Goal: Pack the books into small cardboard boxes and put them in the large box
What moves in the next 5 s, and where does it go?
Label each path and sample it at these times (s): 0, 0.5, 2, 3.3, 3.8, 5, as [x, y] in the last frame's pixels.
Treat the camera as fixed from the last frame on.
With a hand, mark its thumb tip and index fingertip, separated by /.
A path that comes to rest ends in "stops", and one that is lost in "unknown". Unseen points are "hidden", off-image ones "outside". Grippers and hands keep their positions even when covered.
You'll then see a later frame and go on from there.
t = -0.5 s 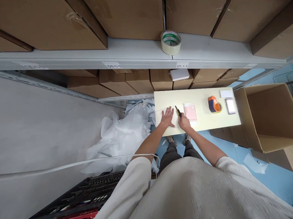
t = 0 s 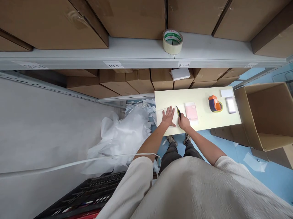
black and yellow utility knife: [179, 113] [180, 119] [188, 133] [238, 55] [238, 51] [240, 53]
left hand: [175, 127]/[175, 108] [175, 127]/[175, 108] [175, 126]/[174, 108] [174, 124]/[172, 110] [175, 125]/[173, 111] [174, 118]/[172, 109]
right hand: [180, 118]/[180, 116] [180, 125]/[181, 123] [190, 138]/[190, 137] [240, 61]/[238, 53] [239, 59]/[237, 49] [182, 119]/[180, 112]

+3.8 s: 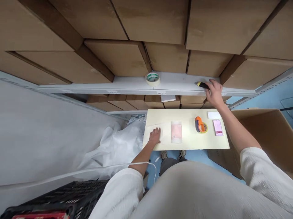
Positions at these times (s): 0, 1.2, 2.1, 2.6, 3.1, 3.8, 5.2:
white foam sheet: [155, 132] [153, 135] [149, 131] [142, 132] [97, 146] hidden hidden
left hand: [161, 142]/[161, 128] [160, 135]/[159, 127] [149, 134]/[152, 133] [139, 137]/[141, 135] [99, 149]/[102, 145] [106, 156]/[106, 150] [171, 136]/[174, 132]
right hand: [206, 91]/[204, 84] [167, 137]/[167, 130] [151, 136]/[151, 130] [142, 132]/[143, 131] [136, 135]/[138, 133] [136, 137]/[138, 136] [181, 132]/[183, 130]

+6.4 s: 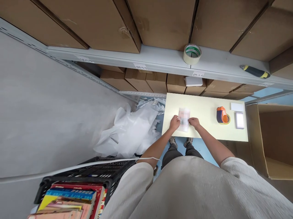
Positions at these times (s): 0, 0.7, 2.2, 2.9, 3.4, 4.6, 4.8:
small white foam piece: [183, 120] [173, 107] hidden hidden hidden hidden hidden
small pink book: [184, 119] [172, 104] [174, 106] stops
left hand: [178, 121]/[178, 117] [171, 117]/[174, 111] [188, 129]/[191, 123] [188, 138]/[188, 131] [163, 193]/[157, 185] unknown
right hand: [188, 121]/[189, 121] [177, 107]/[177, 107] [207, 130]/[207, 129] [196, 130]/[194, 128] [163, 177]/[161, 171] outside unknown

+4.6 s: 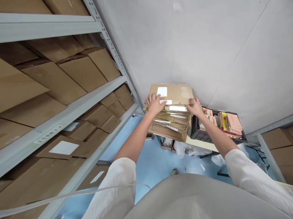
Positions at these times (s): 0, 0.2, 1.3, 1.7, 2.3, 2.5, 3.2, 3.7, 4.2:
small cardboard box with white labels: [171, 95] [171, 94] [184, 103] [225, 113] outside outside outside outside outside
left hand: [165, 102]/[162, 95] [164, 101]/[160, 95] [178, 116]/[177, 104] [211, 125]/[213, 112] [292, 196]/outside outside [288, 218]/[292, 218] outside outside
right hand: [186, 105]/[189, 100] [186, 103]/[188, 99] [203, 109]/[204, 107] [243, 126]/[244, 124] outside outside outside outside outside

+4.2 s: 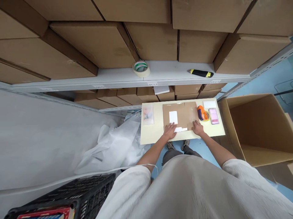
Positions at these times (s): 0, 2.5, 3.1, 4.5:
small cardboard box with white labels: [180, 116] [173, 117] [174, 119] [176, 124]
right hand: [193, 127]/[192, 122] [190, 111]/[188, 105] [189, 115]/[188, 107] [189, 118]/[189, 114]

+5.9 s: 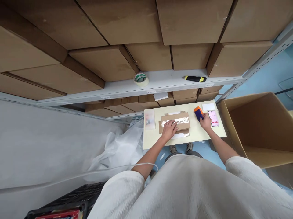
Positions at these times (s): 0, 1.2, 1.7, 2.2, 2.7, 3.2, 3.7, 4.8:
orange and blue tape dispenser: [199, 114] [180, 119] [182, 120] [177, 121] [174, 120] [173, 121] [171, 120] [191, 119]
left hand: [177, 128]/[179, 123] [175, 129]/[178, 124] [172, 117]/[171, 115] unknown
right hand: [200, 118]/[202, 115] [186, 125]/[188, 118] [187, 125]/[189, 118] [186, 126]/[185, 119] [185, 124]/[182, 118] [183, 123]/[179, 119] [181, 123]/[178, 119] [200, 121]/[195, 117]

